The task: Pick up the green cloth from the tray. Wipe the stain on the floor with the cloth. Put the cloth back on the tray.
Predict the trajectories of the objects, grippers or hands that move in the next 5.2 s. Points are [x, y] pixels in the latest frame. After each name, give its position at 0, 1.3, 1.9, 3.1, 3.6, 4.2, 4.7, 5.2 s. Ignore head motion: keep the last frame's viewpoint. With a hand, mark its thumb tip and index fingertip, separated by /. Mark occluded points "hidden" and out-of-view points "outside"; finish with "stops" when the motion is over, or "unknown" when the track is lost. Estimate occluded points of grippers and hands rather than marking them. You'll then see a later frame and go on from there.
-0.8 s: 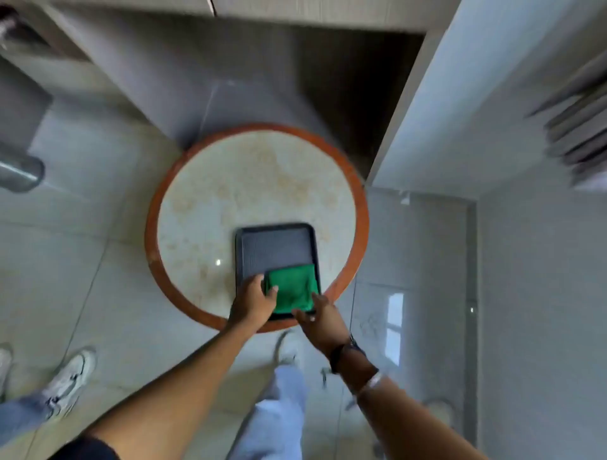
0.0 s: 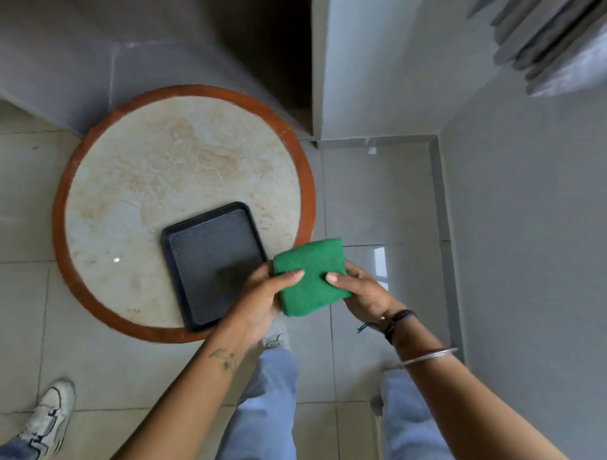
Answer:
green folded cloth: [311, 276] [364, 294] [356, 289] [343, 303] [364, 300] [376, 306] [377, 287] [260, 259]
left hand: [302, 273]/[304, 261] [322, 309]/[319, 277] [315, 318]/[318, 277] [300, 312]/[315, 277] [299, 313]/[314, 278] [329, 303]/[326, 293] [361, 279]/[358, 283] [247, 259]/[246, 259]
right hand: [322, 278]/[313, 262] [342, 313]/[355, 296] [353, 298]/[365, 287] [346, 318]/[345, 301] [360, 316]/[364, 300] [356, 308]/[373, 306] [383, 293]/[379, 284] [275, 270]/[277, 269]

